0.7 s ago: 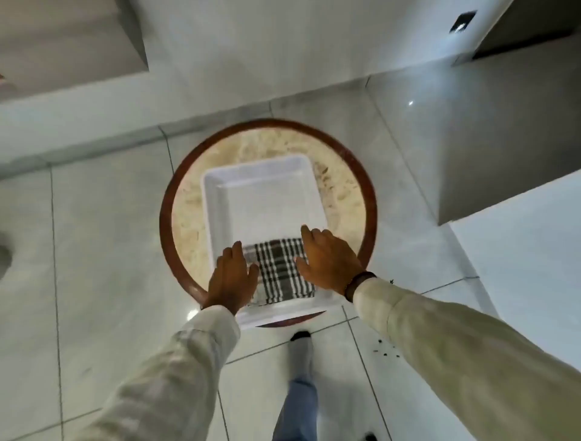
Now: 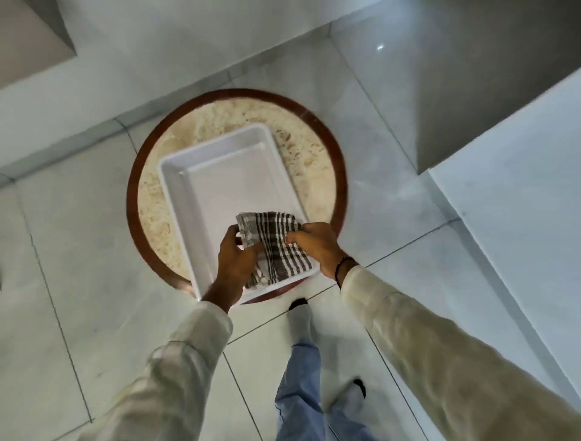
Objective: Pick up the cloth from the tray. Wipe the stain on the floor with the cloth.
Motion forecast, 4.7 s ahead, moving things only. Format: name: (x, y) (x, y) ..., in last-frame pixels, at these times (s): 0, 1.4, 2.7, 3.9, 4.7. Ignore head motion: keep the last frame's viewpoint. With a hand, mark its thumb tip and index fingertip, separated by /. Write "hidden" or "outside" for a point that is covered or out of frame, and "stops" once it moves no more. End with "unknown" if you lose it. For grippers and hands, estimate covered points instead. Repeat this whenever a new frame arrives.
black and white checkered cloth: (272, 247) (405, 324) (389, 308) (394, 305) (412, 326)
left hand: (263, 247)/(254, 231) (359, 290)/(362, 275) stops
right hand: (289, 241)/(291, 244) (388, 314)/(406, 309) (375, 304)/(386, 290) (382, 299)/(392, 288) (407, 316)/(418, 312)

